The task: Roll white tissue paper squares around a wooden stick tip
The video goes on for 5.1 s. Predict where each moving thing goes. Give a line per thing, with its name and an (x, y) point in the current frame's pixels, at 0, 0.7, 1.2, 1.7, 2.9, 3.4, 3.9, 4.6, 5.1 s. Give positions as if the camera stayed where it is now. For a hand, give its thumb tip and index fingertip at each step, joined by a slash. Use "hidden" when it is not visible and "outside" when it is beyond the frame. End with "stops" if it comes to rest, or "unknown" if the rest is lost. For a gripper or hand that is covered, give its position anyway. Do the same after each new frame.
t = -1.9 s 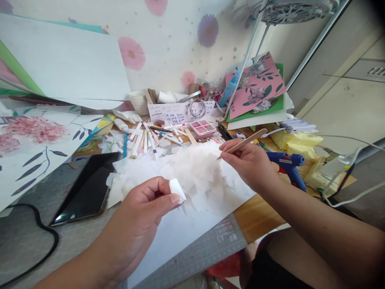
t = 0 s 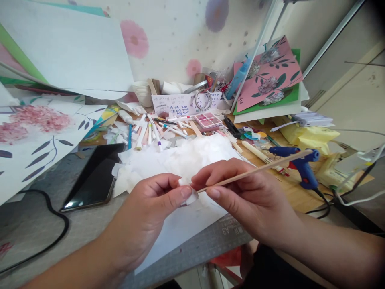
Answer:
flat wooden stick: (255, 171) (248, 154) (244, 162) (251, 163) (279, 214) (278, 217) (278, 219) (286, 223) (287, 222)
white tissue square: hidden (200, 190) (198, 202) (187, 203) (180, 198) (180, 199) (181, 201) (187, 203) (191, 202)
right hand: (206, 191)/(207, 196) (218, 169)/(221, 172) (214, 181)/(218, 183) (213, 184)/(217, 184) (215, 206)/(210, 209) (217, 209)/(211, 215) (214, 211)/(208, 217) (217, 211)/(211, 218) (218, 208)/(211, 217)

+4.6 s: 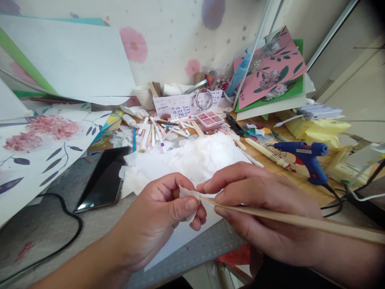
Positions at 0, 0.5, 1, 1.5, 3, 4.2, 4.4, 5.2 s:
flat wooden stick: (289, 219) (289, 219) (288, 231) (282, 192) (252, 185) (252, 150) (254, 146) (271, 180)
white tissue square: (190, 202) (194, 200) (197, 200) (195, 189) (194, 190) (178, 185) (178, 191) (196, 213)
left hand: (206, 200)/(196, 198) (198, 189)/(192, 192) (199, 204)/(195, 209) (191, 188)/(190, 199) (187, 190)/(185, 202) (180, 172)/(171, 183) (188, 181)/(174, 191) (204, 200)/(202, 209)
right hand: (220, 209)/(214, 216) (220, 206)/(213, 215) (216, 211)/(210, 215) (220, 189)/(216, 199) (210, 196)/(211, 203) (221, 167)/(225, 168) (225, 156)/(229, 160) (223, 202)/(226, 202)

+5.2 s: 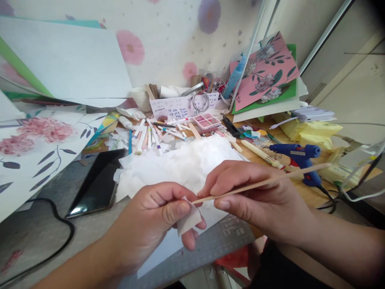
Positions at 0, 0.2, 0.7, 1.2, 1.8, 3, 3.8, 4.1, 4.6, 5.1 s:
flat wooden stick: (262, 184) (265, 185) (272, 193) (271, 193) (269, 192) (262, 188) (252, 183) (264, 188) (278, 249) (249, 257)
white tissue square: (189, 218) (190, 219) (190, 221) (189, 222) (189, 223) (193, 220) (193, 214) (192, 200) (197, 208) (194, 206)
left hand: (197, 204)/(196, 214) (197, 206)/(195, 216) (196, 205)/(195, 214) (196, 203)/(194, 214) (199, 205)/(195, 216) (197, 204)/(188, 214) (196, 204)/(193, 215) (179, 194)/(174, 206) (196, 210)/(189, 219) (196, 208)/(192, 217)
right hand: (215, 206)/(218, 206) (216, 210)/(217, 209) (215, 216)/(216, 218) (216, 216)/(217, 218) (217, 215)/(218, 216) (213, 215)/(218, 217) (209, 212)/(214, 212) (213, 202)/(212, 209) (208, 224)/(202, 224) (212, 231)/(203, 227)

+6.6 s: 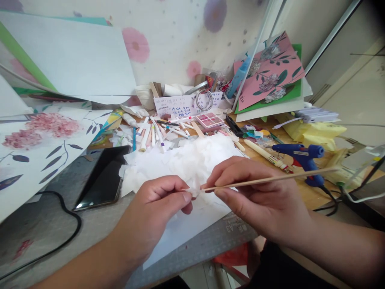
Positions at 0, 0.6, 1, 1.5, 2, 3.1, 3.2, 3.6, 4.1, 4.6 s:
flat wooden stick: (271, 179) (266, 173) (266, 161) (268, 131) (259, 128) (271, 200) (276, 202) (267, 186) (243, 170) (186, 117)
white tissue square: (194, 192) (194, 192) (191, 191) (186, 183) hidden hidden hidden hidden hidden hidden
layered white tissue square: hidden hidden hidden hidden hidden (162, 203) (158, 201) (166, 198) (178, 192) (145, 159)
left hand: (188, 194)/(188, 210) (192, 189)/(189, 209) (186, 185)/(186, 203) (184, 178)/(179, 193) (203, 148)/(199, 145) (162, 207)/(164, 211) (160, 204)/(160, 210) (162, 211)/(164, 203) (178, 188)/(169, 188) (155, 156)/(152, 161)
right hand: (218, 190)/(218, 196) (217, 189)/(219, 193) (222, 177)/(227, 178) (235, 147)/(236, 149) (238, 131)/(235, 127) (235, 202)/(234, 207) (225, 208)/(223, 216) (225, 196)/(222, 197) (215, 179)/(212, 180) (169, 126)/(166, 128)

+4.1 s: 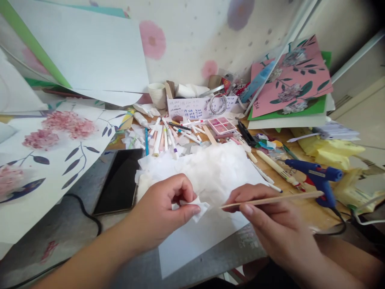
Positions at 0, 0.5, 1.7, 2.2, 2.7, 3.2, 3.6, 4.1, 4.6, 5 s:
flat wooden stick: (272, 200) (221, 145) (224, 162) (225, 164) (233, 159) (227, 156) (238, 134) (229, 147) (227, 149) (230, 157)
layered white tissue square: (198, 208) (168, 174) (167, 176) (168, 176) (172, 173) (176, 176) (185, 159) (181, 170) (181, 173) (178, 174)
left hand: (198, 204)/(189, 202) (179, 174)/(174, 176) (171, 162)/(166, 182) (172, 163)/(166, 185) (164, 159)/(161, 171) (178, 173)/(173, 182) (172, 165)/(168, 175) (172, 172)/(172, 168) (180, 178)/(178, 178) (180, 179)/(175, 181)
right hand: (240, 203)/(236, 203) (202, 151)/(198, 153) (192, 175)/(185, 167) (190, 177)/(185, 172) (194, 174)/(188, 169) (195, 171)/(189, 166) (220, 141)/(219, 145) (204, 158)/(200, 158) (200, 165)/(194, 162) (195, 170)/(189, 167)

